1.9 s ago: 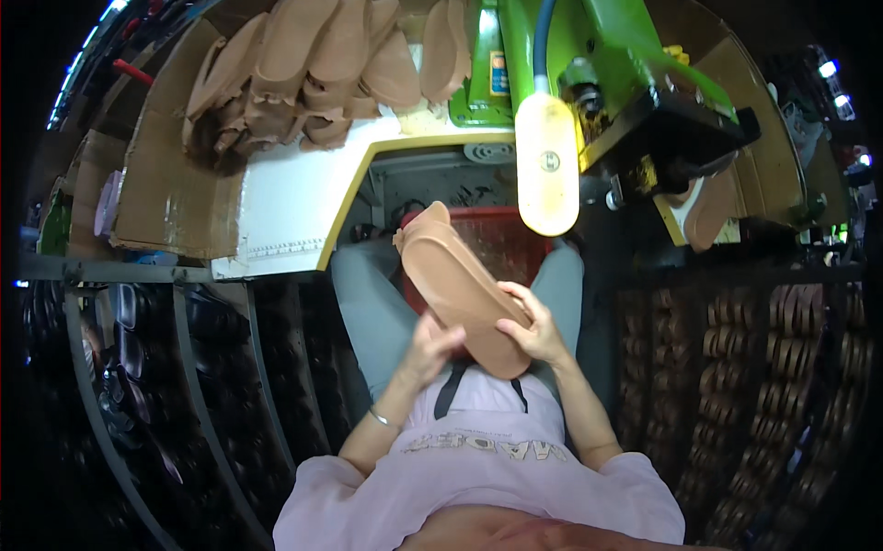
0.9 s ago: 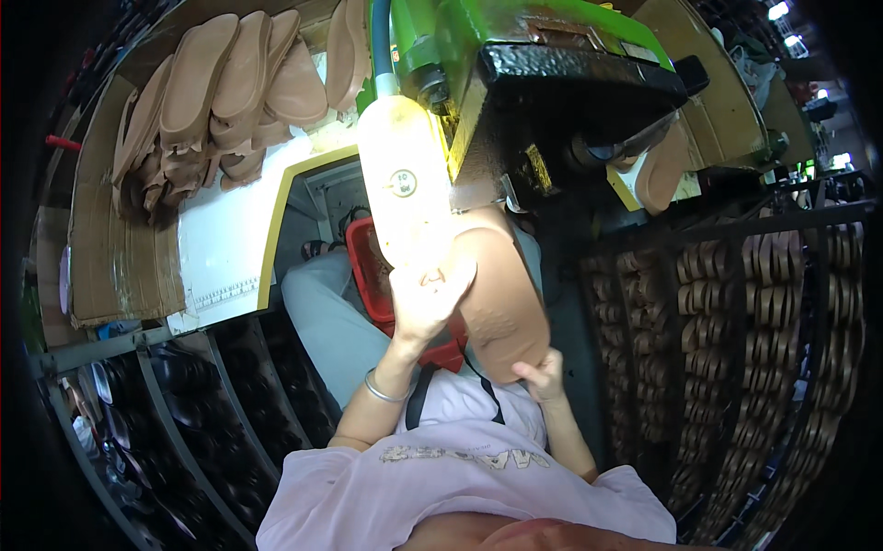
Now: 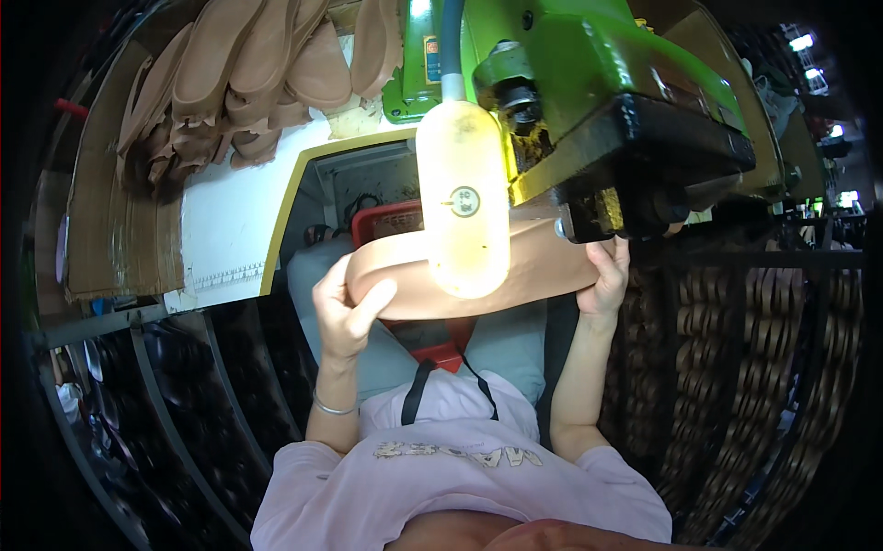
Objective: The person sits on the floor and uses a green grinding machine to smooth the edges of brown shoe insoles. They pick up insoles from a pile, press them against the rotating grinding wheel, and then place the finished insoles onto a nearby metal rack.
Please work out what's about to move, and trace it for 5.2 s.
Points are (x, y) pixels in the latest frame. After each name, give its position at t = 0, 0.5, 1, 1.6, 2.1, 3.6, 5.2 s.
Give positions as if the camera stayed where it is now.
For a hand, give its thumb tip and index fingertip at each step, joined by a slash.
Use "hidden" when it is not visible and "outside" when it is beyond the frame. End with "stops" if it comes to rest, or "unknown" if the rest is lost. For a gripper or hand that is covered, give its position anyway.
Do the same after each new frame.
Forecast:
brown shoe insole: (472, 273) (497, 315) (545, 334) (519, 273) (429, 283) (675, 136) (691, 178)
brown shoe insole: (374, 41) (374, 41) (374, 41) (374, 41) (374, 41) (374, 41) (497, 305)
left hand: (388, 284)/(381, 257) (411, 349)/(405, 323) (467, 268)/(457, 245) (423, 258)/(412, 234) (336, 320)/(317, 311) (346, 54)/(332, 63) (484, 268)/(478, 241)
right hand: (591, 244)/(600, 222) (483, 244)/(507, 196) (505, 365)/(508, 342) (615, 212)/(609, 200) (496, 249)/(513, 219) (655, 150)/(665, 157) (496, 380)/(498, 353)

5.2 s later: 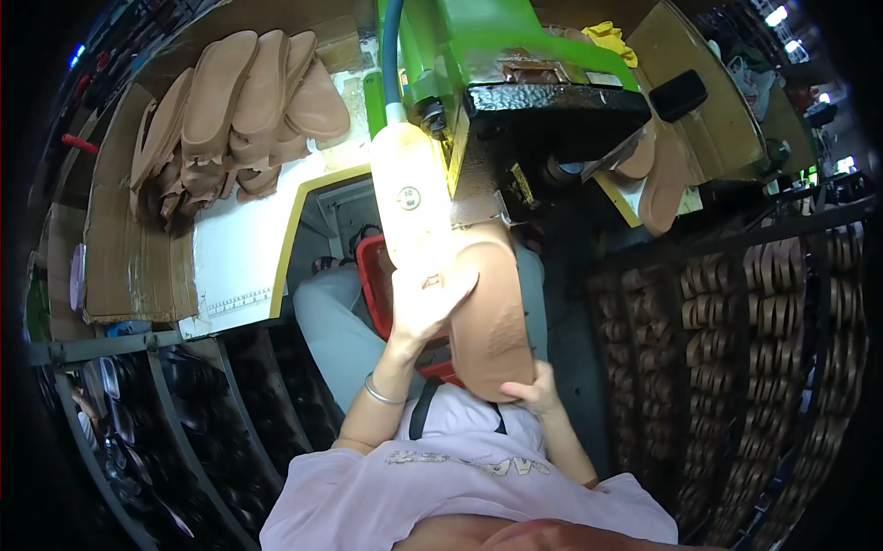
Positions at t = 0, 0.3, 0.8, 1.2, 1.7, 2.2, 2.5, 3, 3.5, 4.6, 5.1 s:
brown shoe insole: (488, 311) (534, 278) (485, 271) (415, 301) (484, 298) (515, 287) (517, 266) (417, 294) (456, 302) (666, 171) (671, 175)
left hand: (471, 276)/(464, 252) (480, 279)/(471, 242) (412, 291)/(397, 263) (342, 339)/(332, 314) (484, 261)/(474, 236) (462, 276)/(443, 243) (438, 287)/(422, 256) (326, 319)/(316, 311) (448, 360)/(441, 347) (573, 278)/(576, 273) (418, 345)/(420, 340)
right hand: (499, 387)/(500, 361) (620, 291)/(627, 277) (585, 202)/(591, 188) (490, 247)/(501, 216) (491, 287)/(503, 254) (584, 325)/(585, 309) (607, 234)/(607, 218) (494, 262)/(505, 214) (464, 267)/(483, 235) (667, 196)/(680, 191) (570, 357)/(573, 356)

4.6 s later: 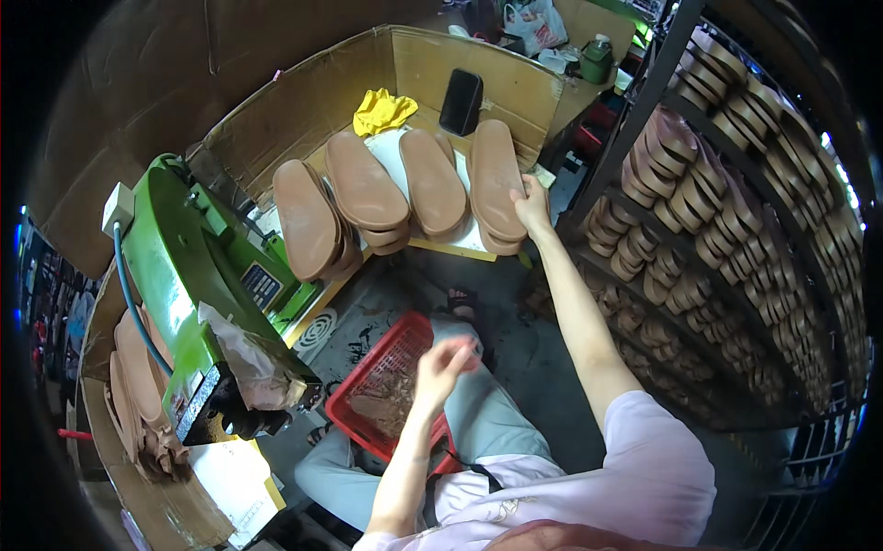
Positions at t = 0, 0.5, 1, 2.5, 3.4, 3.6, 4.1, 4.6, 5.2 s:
left hand: (469, 347)/(472, 338) (399, 468)/(399, 463) (449, 487)/(447, 488) (409, 522)/(404, 513) (188, 450)/(184, 447) (373, 519)/(373, 519) outside outside (276, 480)/(262, 470)
right hand: (519, 194)/(529, 179) (542, 388)/(545, 384) (576, 454)/(567, 468) (558, 294)/(557, 294) (567, 432)/(572, 441) (585, 469)/(570, 476) (598, 480)/(578, 487) (583, 486)/(573, 478) (564, 436)/(555, 430)

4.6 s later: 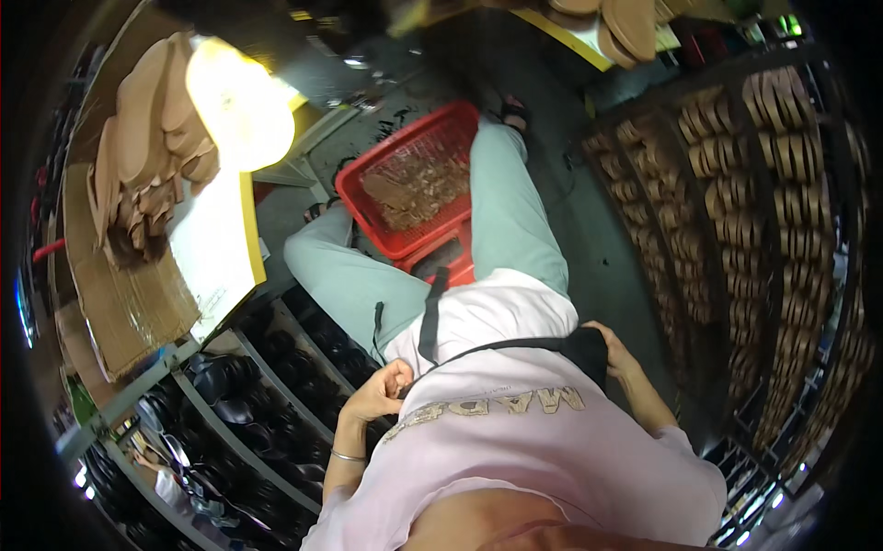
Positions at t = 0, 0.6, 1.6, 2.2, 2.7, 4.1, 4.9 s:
brown shoe insole: (142, 113) (142, 113) (452, 199) (456, 188) (468, 127) (457, 177) (495, 138)
left hand: (414, 409)/(408, 382) (264, 241)/(250, 228) (437, 183)/(420, 158) (417, 164)/(403, 141) (399, 164)/(378, 142) (417, 154)/(400, 146) (422, 158)/(404, 139)
right hand: (584, 349)/(578, 336) (589, 285)/(582, 274) (488, 262)/(473, 230) (522, 258)/(518, 237) (586, 97)/(594, 81) (510, 242)/(508, 215) (615, 135)/(614, 120)

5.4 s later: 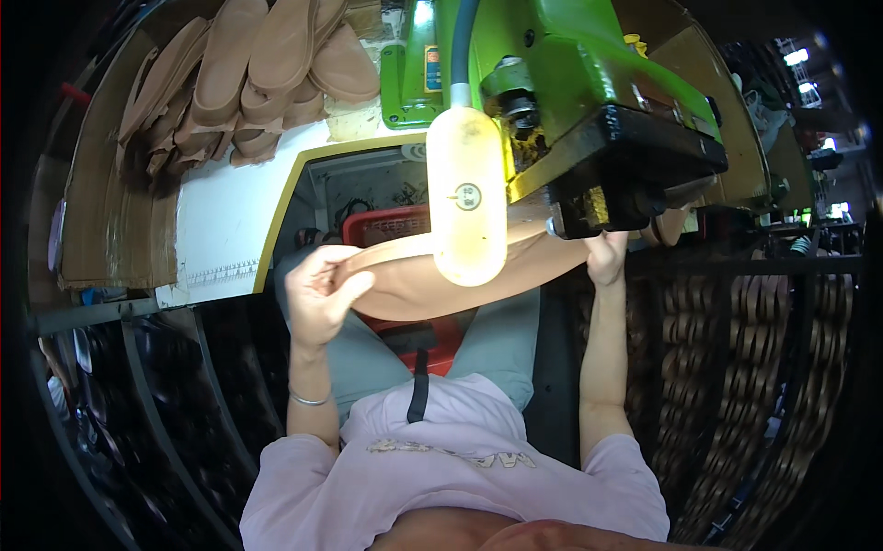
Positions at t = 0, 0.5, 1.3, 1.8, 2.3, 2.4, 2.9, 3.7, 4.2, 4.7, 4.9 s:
brown shoe insole: (462, 275) (429, 301) (651, 229) (655, 145) stops
brown shoe insole: (281, 40) (281, 40) (281, 40) (281, 40) (307, 35) (317, 31) (342, 195) (490, 297) (515, 303) (537, 263) (480, 268)
left hand: (369, 277)/(360, 254) (369, 352)/(357, 343) (475, 275)/(476, 264) (267, 101)/(230, 92) (320, 78)/(289, 63) (311, 82)/(292, 66) (374, 247)/(372, 245) (507, 252)/(502, 228) (470, 268)/(461, 238) (463, 266)/(455, 241) (399, 273)/(393, 248)
right hand: (583, 217)/(581, 194) (466, 255)/(484, 218) (710, 278)/(700, 273) (632, 201)/(632, 200) (475, 259)/(472, 248) (450, 261)/(446, 253) (424, 230)/(386, 223) (462, 369)/(464, 337) (557, 366)/(564, 353) (638, 228)/(639, 215) (601, 219)/(600, 209)

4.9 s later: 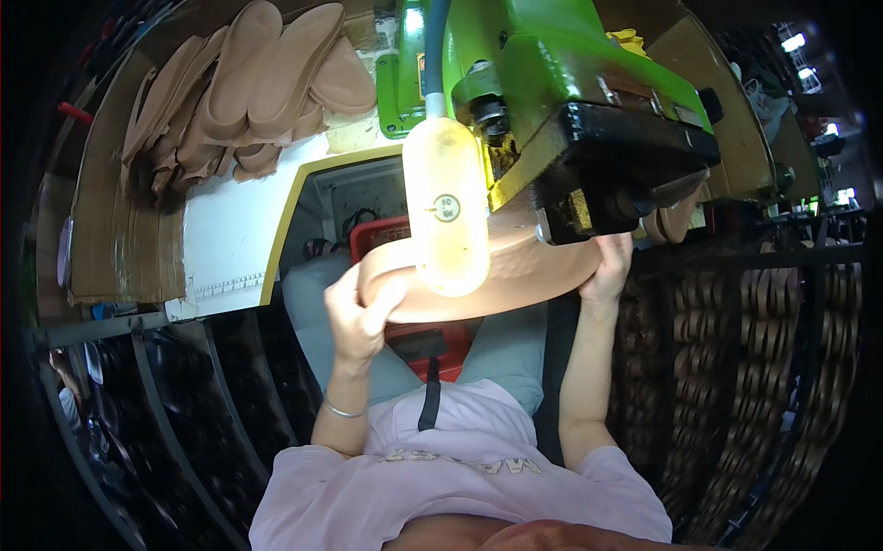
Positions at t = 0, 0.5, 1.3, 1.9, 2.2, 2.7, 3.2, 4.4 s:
brown shoe insole: (483, 275) (424, 306) (459, 280) (456, 311) (502, 310) (531, 285) (467, 278) (427, 293)
left hand: (400, 283)/(394, 258) (355, 339)/(353, 317) (372, 284)/(373, 261) (465, 296)/(461, 264) (498, 264)/(493, 244) (460, 279)/(448, 249) (405, 286)/(390, 269) (329, 289)/(317, 271)
right hand: (604, 221)/(603, 211) (492, 249)/(495, 229) (584, 227)/(582, 223) (486, 244)/(509, 219) (482, 371)/(488, 340) (610, 303)/(615, 284) (582, 246)/(584, 228) (524, 255)/(531, 225)

